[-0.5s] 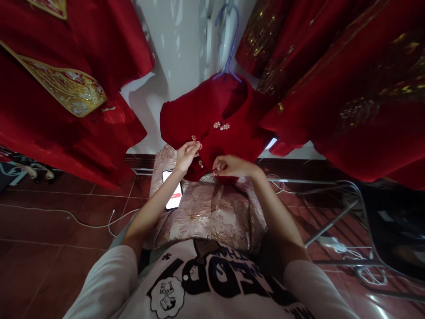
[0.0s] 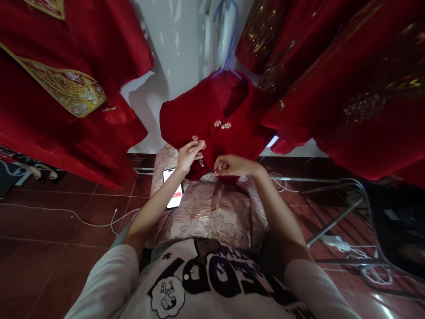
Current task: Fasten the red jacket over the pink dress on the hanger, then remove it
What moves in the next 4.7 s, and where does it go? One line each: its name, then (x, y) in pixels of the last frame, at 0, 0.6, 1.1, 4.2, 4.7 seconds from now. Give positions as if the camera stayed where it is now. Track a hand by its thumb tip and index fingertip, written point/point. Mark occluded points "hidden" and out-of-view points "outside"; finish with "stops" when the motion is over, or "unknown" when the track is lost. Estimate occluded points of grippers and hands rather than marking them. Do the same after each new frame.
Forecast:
red velvet jacket: (211, 126) (213, 126) (214, 128) (176, 157) (176, 157)
pink brocade dress: (209, 210) (209, 210) (209, 210) (210, 195) (210, 194)
left hand: (205, 142)/(202, 143) (222, 136)/(224, 127) (225, 127)/(226, 122) (182, 144)/(191, 135) (205, 143)/(209, 143)
right hand: (216, 176)/(216, 171) (222, 179)/(220, 175) (223, 174)/(222, 171) (279, 127)/(279, 127) (290, 126)/(288, 124)

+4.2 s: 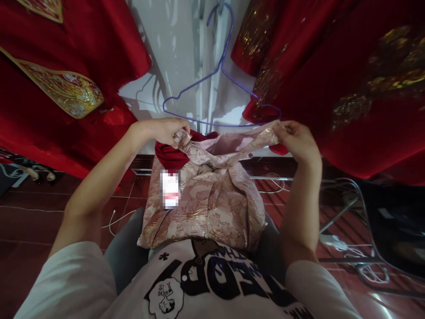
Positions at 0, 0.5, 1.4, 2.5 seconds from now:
left hand: (179, 145)/(188, 136) (202, 143)/(206, 144) (202, 147)/(203, 149) (153, 117)/(157, 120)
right hand: (274, 128)/(274, 128) (284, 127)/(283, 125) (292, 123)/(290, 120) (264, 102)/(261, 106)

